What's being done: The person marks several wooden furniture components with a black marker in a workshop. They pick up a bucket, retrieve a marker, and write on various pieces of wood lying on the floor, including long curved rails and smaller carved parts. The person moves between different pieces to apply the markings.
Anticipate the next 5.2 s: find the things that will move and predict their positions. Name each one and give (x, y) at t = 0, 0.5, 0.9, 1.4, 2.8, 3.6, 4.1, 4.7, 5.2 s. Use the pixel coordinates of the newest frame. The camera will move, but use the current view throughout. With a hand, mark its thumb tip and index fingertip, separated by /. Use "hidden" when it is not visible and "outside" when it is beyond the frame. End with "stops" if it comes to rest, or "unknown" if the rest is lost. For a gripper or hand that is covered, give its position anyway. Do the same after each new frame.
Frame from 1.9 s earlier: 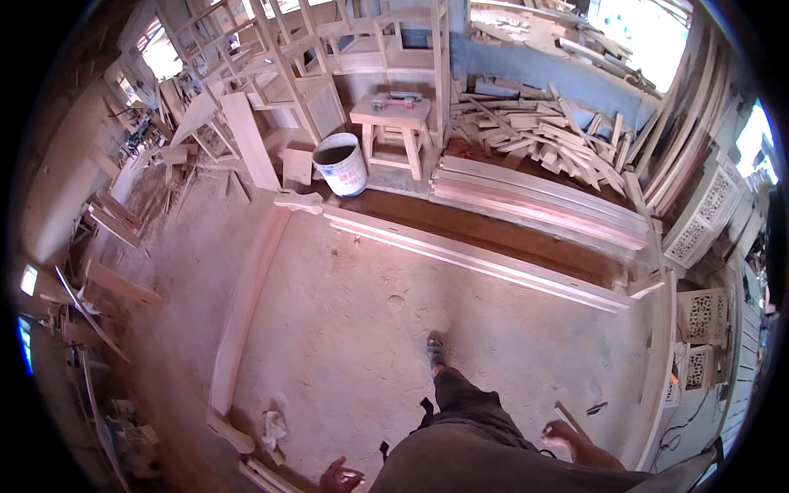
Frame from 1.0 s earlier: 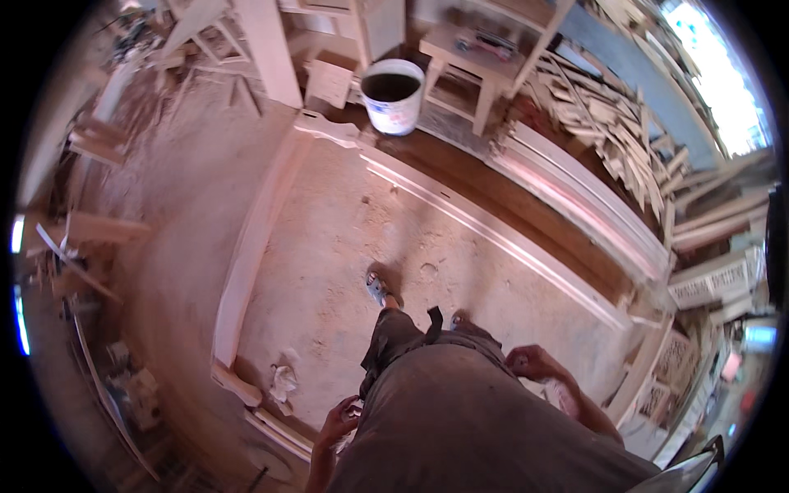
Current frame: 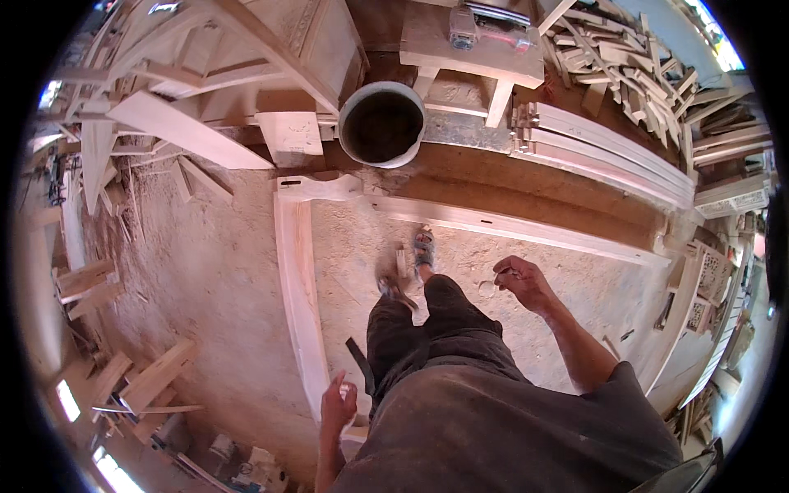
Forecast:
white plastic bucket: (382, 124) (382, 124) (387, 135) (408, 142) (424, 144) (412, 147) (413, 153) (411, 155) (383, 116)
left hand: (352, 387)/(344, 373) (322, 170)/(318, 163) (349, 142)/(348, 142) (373, 150)/(369, 134) (403, 163)/(396, 139) (385, 166)/(380, 142) (383, 178)/(380, 151) (361, 161)/(359, 148) (346, 103)/(348, 97)
right hand: (502, 278)/(498, 274) (536, 390)/(537, 392) (427, 318)/(430, 313) (411, 275)/(414, 273) (385, 284)/(383, 281) (388, 274)/(386, 271) (368, 153)/(365, 147) (379, 157)/(377, 155) (424, 163)/(419, 161)

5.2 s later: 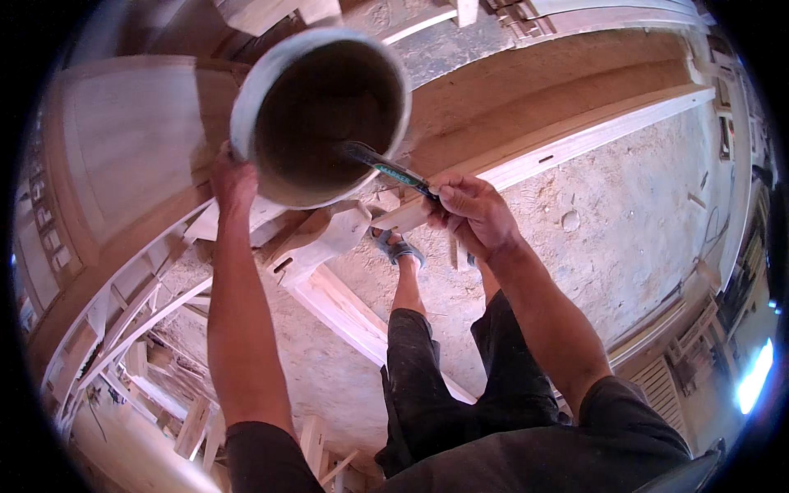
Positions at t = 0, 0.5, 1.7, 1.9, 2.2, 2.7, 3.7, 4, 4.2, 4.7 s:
white plastic bucket: (320, 120) (310, 143) (374, 168) (402, 162) (402, 162) hidden hidden hidden hidden hidden
black marker with green label: (392, 171) (472, 250) (520, 388) (542, 413) (549, 448) (558, 492) outside (492, 476) (510, 448) (517, 411)
black marker cap: (355, 152) (460, 229) (528, 379) (553, 407) (560, 445) hidden hidden hidden hidden (534, 426)
left hand: (253, 159)/(249, 146) (256, 181)/(236, 162) (433, 219)/(417, 211) (555, 355)/(546, 348) (570, 431)/(573, 427) (594, 446)/(593, 444) (552, 476)/(552, 472) (535, 467)/(535, 462) (534, 446)/(534, 442) (530, 428)/(529, 424)
right hand: (445, 190)/(433, 188) (491, 275)/(483, 272) (509, 402)/(506, 399) (530, 422)/(530, 418) (550, 467)/(557, 452) (561, 491)/(562, 491) outside (490, 480)/(491, 473) (509, 450)/(511, 446) (519, 412)/(517, 410)

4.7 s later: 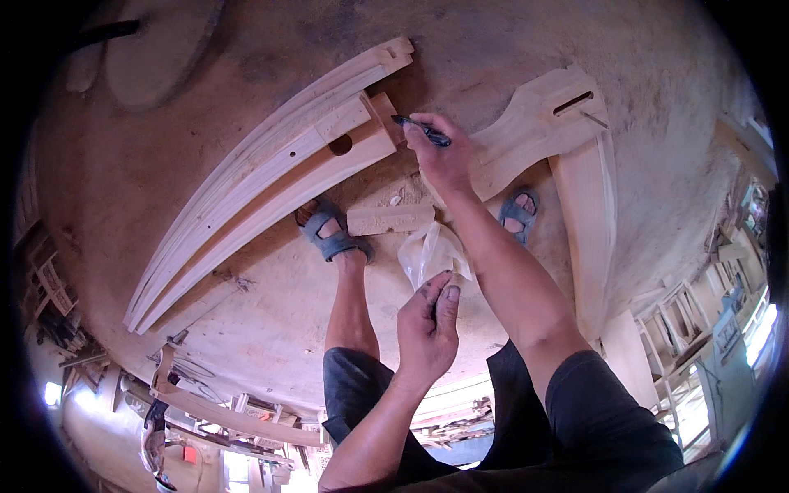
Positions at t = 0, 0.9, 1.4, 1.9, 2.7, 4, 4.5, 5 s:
black marker with green label: (423, 129) (409, 120) (404, 129) (411, 127) (418, 134) (411, 143) (475, 187) (622, 275)
black marker cap: (436, 308) (425, 295) (428, 293) (426, 292) (426, 291) (427, 293) hidden hidden
left hand: (452, 293)/(449, 280) (443, 277)/(442, 266) (446, 275)/(444, 263) (444, 275)/(443, 265) (446, 275)/(444, 264) (448, 278)/(447, 267) (438, 266)/(445, 253) (360, 410)/(370, 399)
right hand: (408, 128)/(411, 121) (396, 120)/(400, 111) (394, 131)/(398, 121) (399, 128)/(403, 120) (407, 131)/(410, 125) (403, 144)/(407, 136) (461, 185)/(465, 174) (608, 287)/(607, 271)

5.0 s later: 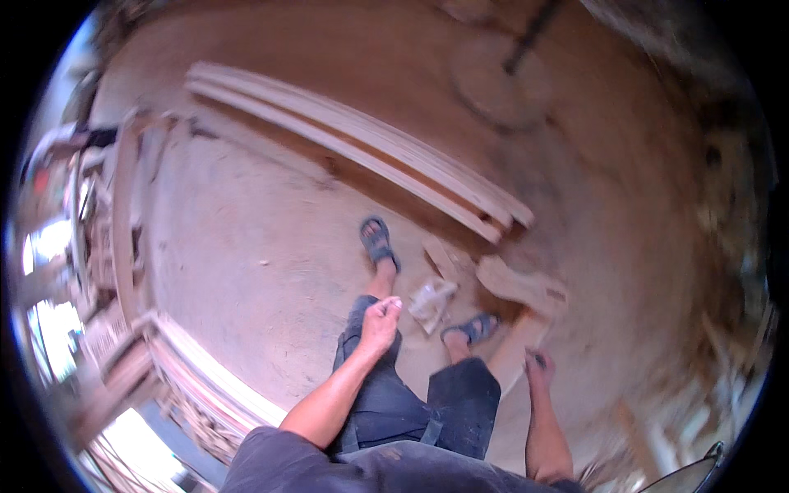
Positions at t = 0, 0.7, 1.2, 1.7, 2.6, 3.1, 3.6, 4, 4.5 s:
black marker with green label: (538, 359) (331, 166) hidden hidden (117, 71) (138, 50) (140, 38) (151, 51) (181, 77)
black marker cap: hidden hidden hidden hidden hidden hidden (133, 71) (164, 35) (184, 40)
left hand: (400, 303)/(404, 306) (158, 311)/(162, 315) (204, 297)/(213, 303) (131, 205)/(138, 208) (129, 179)/(129, 176) (120, 130)/(123, 126) (132, 71)/(137, 71) (163, 38)/(167, 35) (181, 43)/(184, 42)
right hand: (528, 360)/(531, 355) (318, 174)/(324, 174) (265, 84)/(280, 77) (172, 41)/(172, 41) (116, 76)/(119, 74) (137, 54)/(139, 54) (138, 41)/(140, 41) (149, 54)/(152, 55) (181, 79)/(183, 79)

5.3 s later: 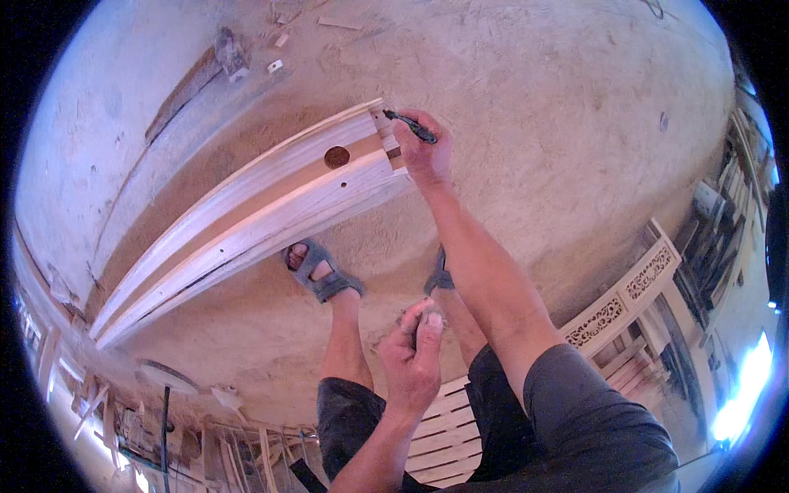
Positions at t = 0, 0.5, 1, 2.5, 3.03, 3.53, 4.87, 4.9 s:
black marker with green label: (413, 126) (405, 137) (412, 140) (427, 143) (558, 299) (603, 389) hidden hidden
left hand: (432, 321)/(434, 307) (438, 316)/(438, 302) (437, 316)/(438, 300) (433, 308)/(435, 290) (601, 484)/(624, 457) unknown
right hand: (396, 125)/(397, 120) (392, 138)/(392, 133) (397, 138)/(397, 134) (411, 141)/(412, 135) (550, 309)/(552, 298) (591, 392)/(594, 382) unknown

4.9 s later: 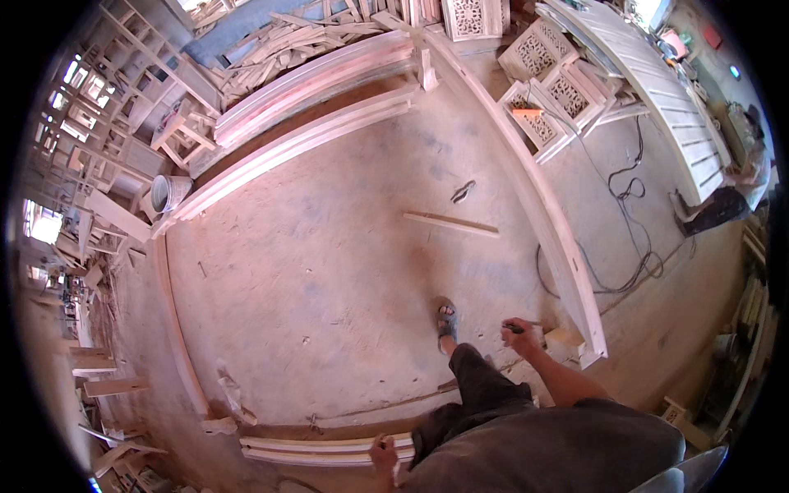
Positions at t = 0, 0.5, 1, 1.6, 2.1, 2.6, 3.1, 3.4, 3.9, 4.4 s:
black marker with green label: (513, 328) (506, 226) (453, 159) (446, 109) (441, 103) (442, 119) (456, 105) (452, 95) (444, 78) (437, 64)
black marker cap: hidden (308, 322) (276, 144) (296, 82) hidden hidden hidden hidden hidden (292, 91)
left hand: (389, 438)/(386, 437) (314, 315)/(312, 316) (283, 139)/(280, 145) (302, 79)/(302, 81) (304, 64)/(300, 68) (319, 46)/(318, 45) (296, 72)/(297, 72) (298, 77)/(296, 82) (307, 121)/(304, 127) (299, 88)/(298, 92)
right hand: (502, 330)/(502, 326) (494, 226)/(496, 222) (443, 156)/(452, 156) (438, 106)/(446, 108) (436, 98)/(442, 102) (436, 115)/(441, 120) (448, 107)/(452, 106) (460, 105)/(460, 103) (441, 52)/(440, 49) (429, 66)/(431, 65)

